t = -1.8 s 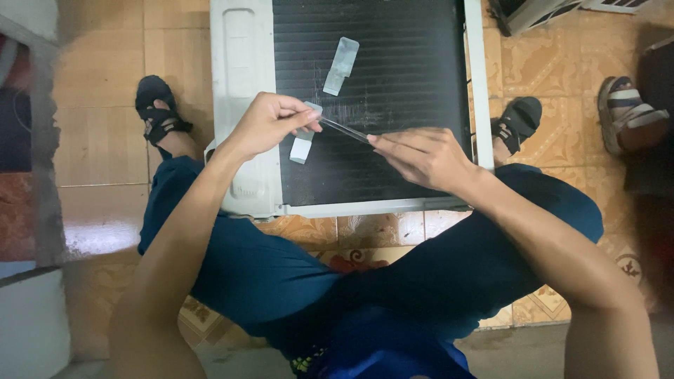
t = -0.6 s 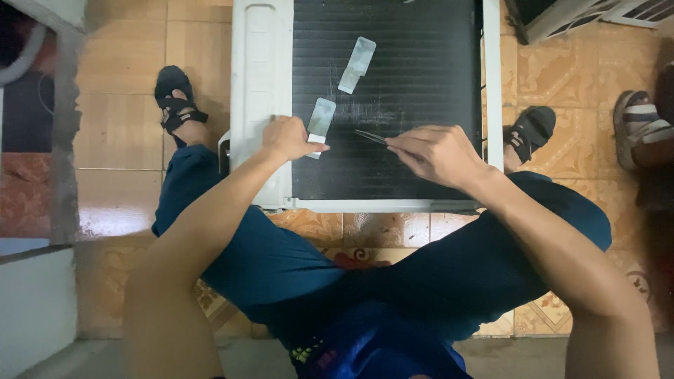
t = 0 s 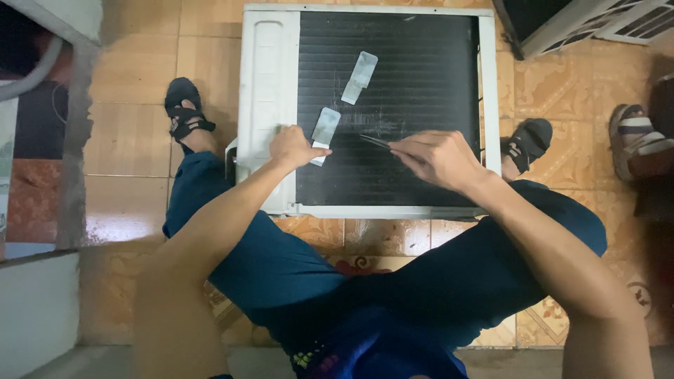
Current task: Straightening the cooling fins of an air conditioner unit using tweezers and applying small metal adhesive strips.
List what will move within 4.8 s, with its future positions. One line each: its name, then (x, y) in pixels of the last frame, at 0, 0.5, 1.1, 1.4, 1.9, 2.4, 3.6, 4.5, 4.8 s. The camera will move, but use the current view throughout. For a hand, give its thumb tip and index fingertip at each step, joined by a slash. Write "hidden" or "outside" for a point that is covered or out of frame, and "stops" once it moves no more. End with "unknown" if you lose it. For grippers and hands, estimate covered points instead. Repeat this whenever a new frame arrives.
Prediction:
metal tweezers: (388, 145) (412, 129) (419, 137) (420, 137) (416, 138) (412, 142) (398, 145) (415, 114) (386, 146)
metal strip with white end: (324, 134) (356, 127) (360, 137) (363, 136) (365, 140) (366, 144) (359, 137) (279, 97) (291, 101)
left hand: (324, 152)/(307, 153) (333, 122)/(341, 119) (342, 143)/(349, 129) (341, 145)/(350, 121) (344, 147)/(352, 124) (344, 153)/(352, 131) (338, 146)/(344, 123) (306, 104)/(296, 78) (311, 97)/(316, 78)
right hand: (398, 151)/(395, 148) (428, 137)/(422, 131) (434, 138)/(432, 135) (434, 138)/(431, 131) (429, 141)/(429, 131) (422, 148)/(423, 128) (407, 160)/(406, 121) (452, 127)/(435, 141) (417, 144)/(409, 170)

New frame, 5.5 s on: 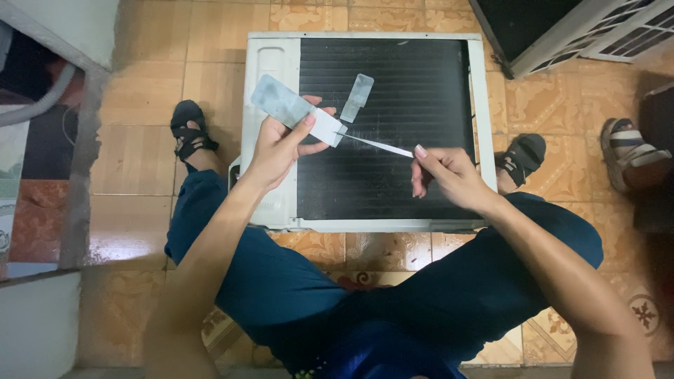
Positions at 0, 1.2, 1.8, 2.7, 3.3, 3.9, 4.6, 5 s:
metal tweezers: (392, 149) (387, 184) (443, 172) (375, 190) (374, 194) (373, 187) stops
metal strip with white end: (297, 111) (352, 143) (450, 120) (355, 135) (348, 131) (343, 122) stops
left hand: (312, 114)/(319, 98) (369, 156)/(370, 140) (314, 160)/(312, 139) (376, 156)/(375, 142) (366, 155)/(368, 138) (363, 147)/(365, 129) stops
right hand: (420, 148)/(414, 180) (390, 184)/(383, 200) (444, 160)/(430, 155) (374, 209)/(384, 173) outside outside (425, 191)/(406, 192) (401, 295)/(366, 270)

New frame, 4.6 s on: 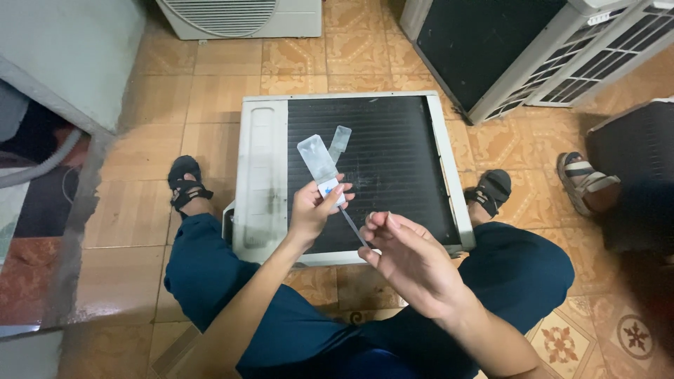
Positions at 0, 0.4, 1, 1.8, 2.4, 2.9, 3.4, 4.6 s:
metal tweezers: (353, 225) (353, 225) (342, 224) (316, 243) (294, 259) (363, 242) (359, 243) (405, 228)
metal strip with white end: (322, 173) (324, 170) (320, 176) (342, 212) (353, 206) (345, 193) (328, 189) (332, 211)
left hand: (342, 190)/(343, 176) (341, 191)/(344, 177) (336, 197)/(338, 184) (333, 226)/(333, 212) (337, 229)/(349, 209) (357, 207)/(353, 204) (335, 190)/(331, 190) (328, 217)/(329, 200)
right hand: (391, 219)/(374, 221) (370, 303)/(336, 281) (289, 350)/(218, 300) (545, 239)/(548, 239) (553, 229)/(555, 231) (364, 251)/(353, 263) (363, 252)/(349, 259) (426, 230)/(407, 220)

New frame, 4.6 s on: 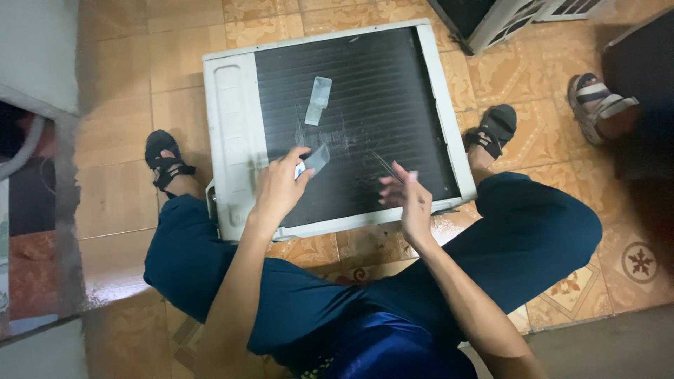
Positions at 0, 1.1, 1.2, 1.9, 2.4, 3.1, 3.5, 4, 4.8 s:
metal tweezers: (392, 172) (444, 171) (443, 172) (445, 165) (442, 164) (435, 158) (438, 160) (441, 163) (498, 156)
metal strip with white end: (312, 163) (326, 179) (326, 179) (318, 180) stops
left hand: (308, 170)/(307, 151) (325, 176)/(320, 171) (326, 176)/(320, 171) (320, 178)/(315, 175) stops
right hand: (413, 172)/(394, 163) (439, 156)/(445, 152) (433, 157)/(440, 153) (442, 160)/(443, 156) (440, 157)/(433, 159) (430, 157)/(424, 158) (432, 157)/(428, 155) (434, 150)/(436, 148) (491, 141)/(500, 144)

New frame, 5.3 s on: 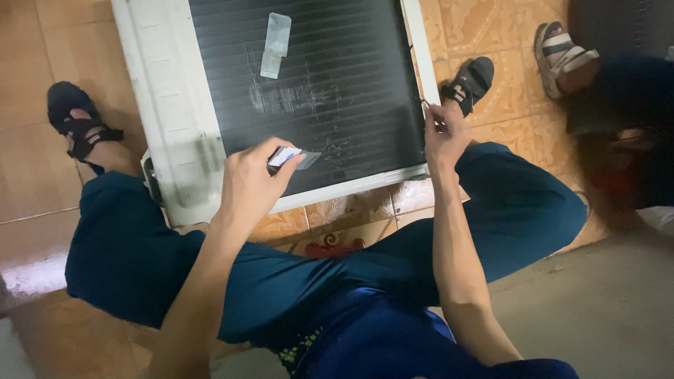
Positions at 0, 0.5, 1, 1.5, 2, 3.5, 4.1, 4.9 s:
metal tweezers: (436, 119) (436, 121) (441, 119) (481, 118) (483, 116) (430, 91) (427, 99) (484, 90)
right hand: (429, 109)/(431, 106) (431, 108)/(428, 106) (432, 104)/(435, 103) (485, 103)/(486, 106) (489, 104)/(494, 107) (426, 89)/(421, 84) (416, 94)/(420, 89) (484, 80)/(489, 82)

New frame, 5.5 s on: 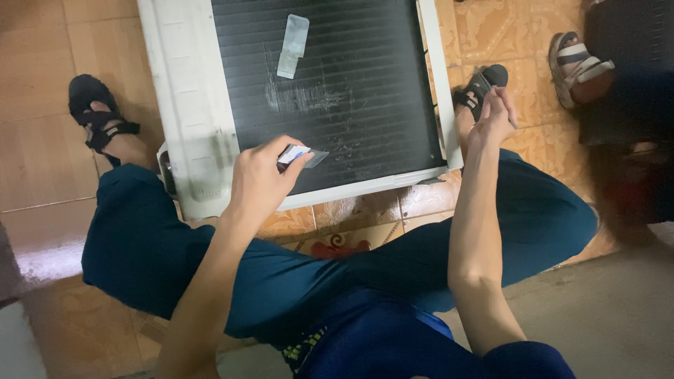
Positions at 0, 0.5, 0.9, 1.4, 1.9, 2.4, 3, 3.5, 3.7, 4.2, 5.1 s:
metal tweezers: (500, 99) (500, 97) (502, 88) (493, 104) (488, 91) (483, 7) (283, 86) (259, 120) stops
metal strip with white end: (302, 156) (302, 155) (301, 155) (302, 154) (301, 152) (269, 95) (225, 28) (207, 37) (197, 42) outside outside
left hand: (303, 152)/(300, 147) (302, 151)/(299, 146) (303, 152)/(300, 148) (302, 152)/(299, 149) (302, 149)/(301, 147) (271, 95)/(265, 87) (236, 51)/(224, 34) (227, 50)/(213, 46) (236, 67)/(202, 61) (198, 3)/(190, 13) outside
right hand: (495, 91)/(502, 89) (494, 88)/(505, 84) (506, 91)/(514, 90) (483, 94)/(493, 97) (478, 75)/(487, 76) (464, 1)/(472, 0) (284, 109)/(281, 103) (265, 168)/(270, 151) (314, 71)/(322, 77) (431, 40)/(455, 30) (429, 49)/(449, 36)

